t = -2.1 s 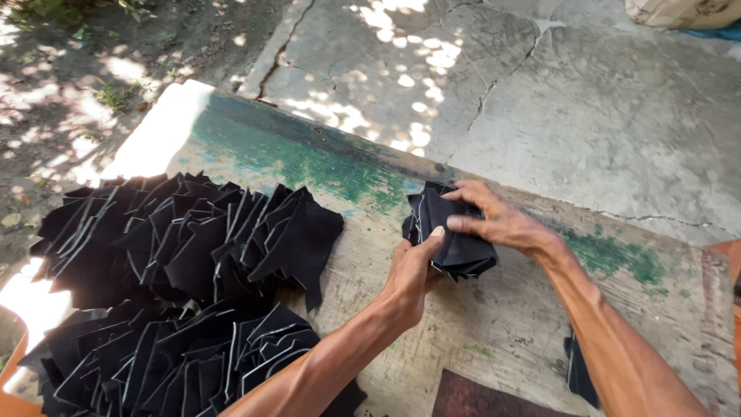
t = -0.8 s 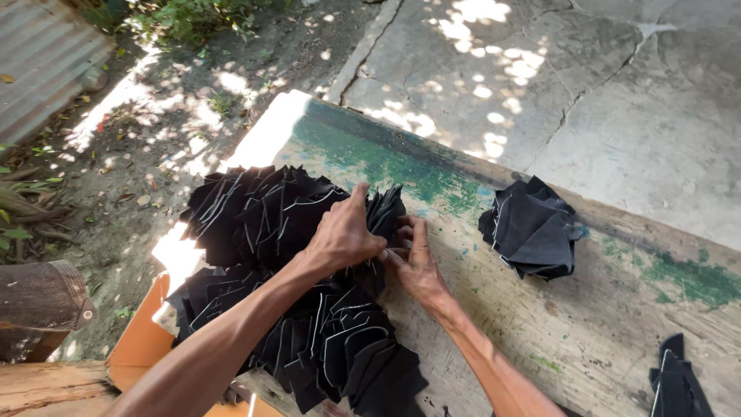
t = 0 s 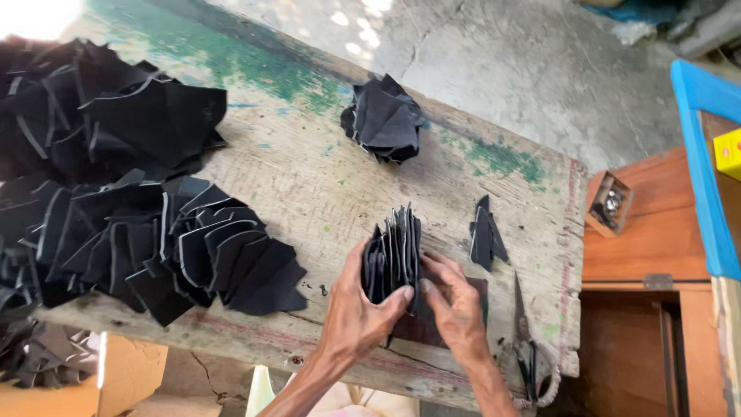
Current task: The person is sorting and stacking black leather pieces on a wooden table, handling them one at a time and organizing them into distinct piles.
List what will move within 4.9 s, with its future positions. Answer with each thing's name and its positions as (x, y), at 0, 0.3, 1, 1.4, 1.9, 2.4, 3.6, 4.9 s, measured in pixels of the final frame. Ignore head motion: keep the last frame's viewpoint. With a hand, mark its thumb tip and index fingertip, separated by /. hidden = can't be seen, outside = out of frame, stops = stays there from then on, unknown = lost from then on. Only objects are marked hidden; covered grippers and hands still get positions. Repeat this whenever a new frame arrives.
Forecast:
bundle of black leather pieces: (393, 259) (387, 260) (395, 259) (399, 259) (405, 259) (417, 257) (419, 257) (426, 260)
left hand: (406, 288)/(372, 233) (405, 288)/(372, 234) (395, 287)/(373, 232) (397, 285)/(375, 230) (401, 287)/(379, 229) (404, 287)/(387, 231) (403, 291)/(379, 230) (403, 315)/(391, 235)
right hand: (425, 281)/(424, 258) (424, 266)/(418, 249) (440, 262)/(438, 245) (440, 264)/(448, 250) (428, 272)/(443, 250) (444, 273)/(440, 256) (431, 274)/(427, 261) (419, 284)/(422, 267)

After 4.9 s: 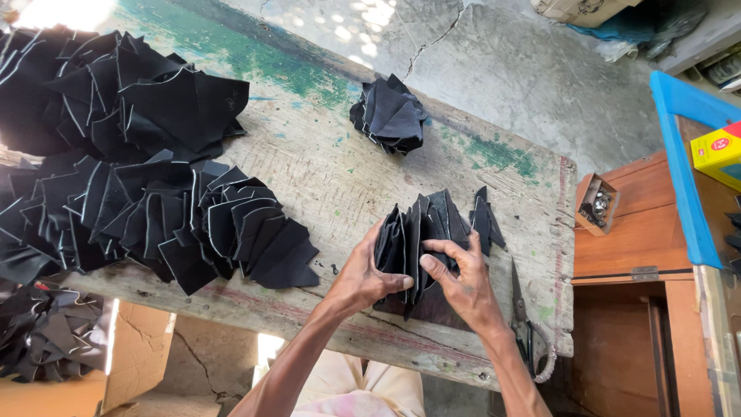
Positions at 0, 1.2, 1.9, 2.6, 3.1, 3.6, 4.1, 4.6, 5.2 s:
bundle of black leather pieces: (431, 241) (433, 238) (426, 239) (434, 236) (434, 238) (475, 250) (434, 224) (434, 212) (418, 91)
thin bundle of black leather pieces: hidden (383, 250) (388, 251) (385, 252) (380, 248) (373, 269) (373, 290) stops
left hand: (413, 285)/(400, 215) (377, 246)/(389, 224) (389, 255)/(395, 228) (383, 255)/(392, 230) (394, 275)/(396, 238) (379, 264)/(375, 252) (435, 227)/(436, 228) (413, 232)/(428, 187) (413, 75)/(396, 84)
right hand: (426, 261)/(427, 248) (415, 265)/(415, 250) (398, 271)/(407, 245) (400, 273)/(415, 252) (427, 272)/(420, 251) (466, 272)/(485, 260) (431, 283)/(442, 271) (426, 241)/(440, 189) (442, 77)/(438, 83)

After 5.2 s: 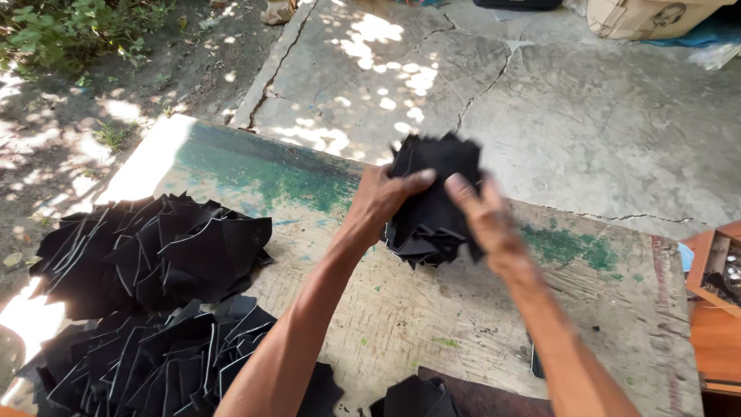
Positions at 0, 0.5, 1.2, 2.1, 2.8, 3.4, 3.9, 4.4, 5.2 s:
bundle of black leather pieces: (434, 191) (409, 200) (409, 199) (409, 195) (392, 223) stops
thin bundle of black leather pieces: (415, 400) (415, 400) (415, 400) (415, 400) (429, 416) outside outside outside (419, 416)
left hand: (422, 182)/(413, 182) (404, 232)/(393, 249) (389, 172)/(347, 175) (400, 190)/(398, 184) outside/(378, 375) outside outside/(436, 415) outside outside/(423, 402)
right hand: (453, 183)/(459, 175) (414, 191)/(421, 163) (426, 200)/(462, 168) (430, 209)/(435, 190) outside/(462, 405) outside outside outside outside/(440, 405)

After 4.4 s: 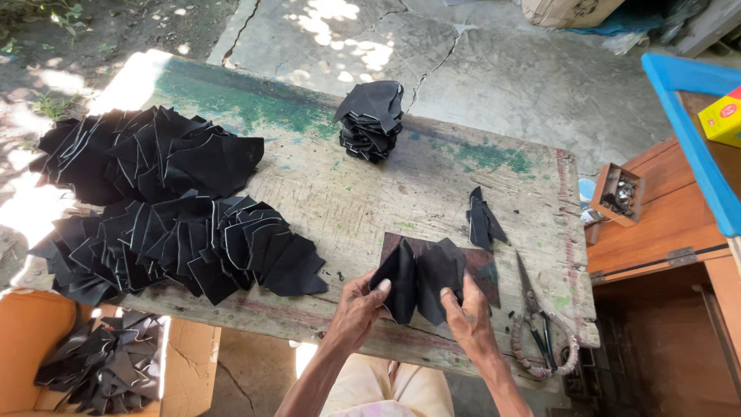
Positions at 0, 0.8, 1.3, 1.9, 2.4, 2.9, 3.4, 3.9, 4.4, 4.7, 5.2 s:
thin bundle of black leather pieces: (421, 280) (387, 269) (383, 225) (376, 116) (383, 106) stops
large batch of black leather pieces: (148, 155) (148, 155) (148, 155) (148, 155) (148, 155) (148, 155) (152, 157) (152, 139) (146, 87) (306, 178) (419, 272)
left hand: (388, 284)/(400, 274) (394, 281)/(392, 266) (387, 217)/(384, 223) (375, 111)/(343, 101) (386, 102)/(378, 100) (7, 76)/(12, 106) (66, 117)/(102, 161) (72, 97)/(117, 128) (90, 50)/(135, 68) (221, 154)/(251, 137) (414, 267)/(368, 232)
right hand: (441, 288)/(440, 272) (375, 315)/(405, 265) (398, 230)/(423, 215) (381, 125)/(419, 126) (393, 113)/(396, 123) (339, 164)/(365, 120) (195, 169)/(231, 116) (198, 168)/(232, 111) (212, 125)/(221, 80) (360, 215)/(370, 169) (446, 255)/(452, 231)

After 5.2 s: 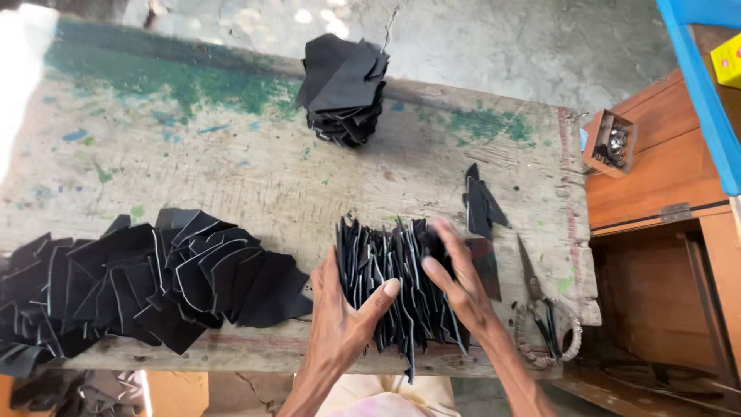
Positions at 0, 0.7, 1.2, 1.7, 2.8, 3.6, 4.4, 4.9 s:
large batch of black leather pieces: (399, 287) (402, 283) (401, 278) (401, 278) (404, 277) (401, 273) (384, 272) (376, 280)
small bunch of black leather pieces: hidden hidden hidden hidden hidden (462, 251) (432, 227) (446, 239)
pointed black leather piece: hidden hidden (450, 284) (517, 235) hidden hidden hidden hidden
left hand: (394, 289)/(333, 244) (411, 308)/(337, 252) (404, 309)/(341, 248) (403, 309)/(342, 248) (402, 307)/(341, 248) (400, 308)/(339, 247) (395, 307)/(336, 242) (378, 307)/(315, 247)
right hand: (427, 260)/(431, 223) (500, 298)/(500, 263) (461, 340)/(463, 295) (524, 271)/(514, 250) (456, 312)/(453, 269) (449, 304)/(452, 265) (445, 278)/(433, 252) (453, 289)/(447, 265)

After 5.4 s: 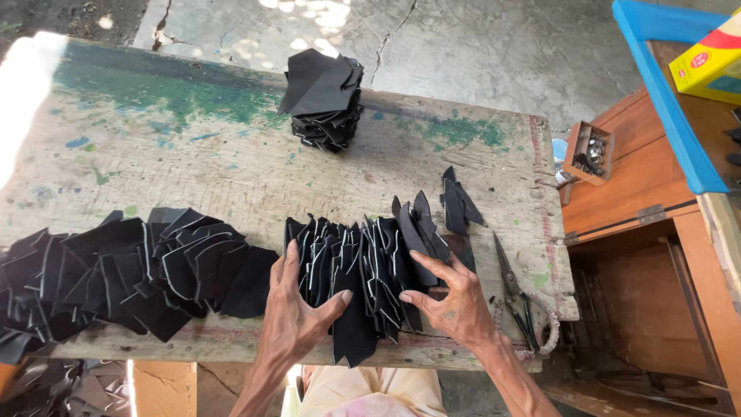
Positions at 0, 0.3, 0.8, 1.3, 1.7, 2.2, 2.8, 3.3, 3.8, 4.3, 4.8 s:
large batch of black leather pieces: (357, 278) (352, 278) (335, 263) (335, 263) (335, 263) (335, 263) (335, 263) (351, 293) (407, 277) (380, 268) (372, 267)
small bunch of black leather pieces: (421, 236) (435, 236) (422, 242) (389, 231) (341, 76) (336, 91) (331, 79) stops
left hand: (346, 298)/(288, 246) (339, 298)/(281, 245) (442, 263)/(411, 232) (378, 213)/(361, 211) (326, 47)/(325, 60) (330, 70)/(305, 66) (233, 134)/(219, 119) (301, 279)/(273, 278) (409, 298)/(367, 255) (392, 290)/(343, 251) (409, 295)/(354, 221)
right hand: (406, 300)/(415, 255) (430, 273)/(439, 264) (447, 286)/(491, 221) (409, 231)/(431, 203) (360, 70)/(375, 54) (351, 89)/(363, 97) (424, 149)/(421, 138) (401, 278)/(410, 242) (411, 329)/(428, 271) (401, 302)/(418, 269) (434, 286)/(426, 259)

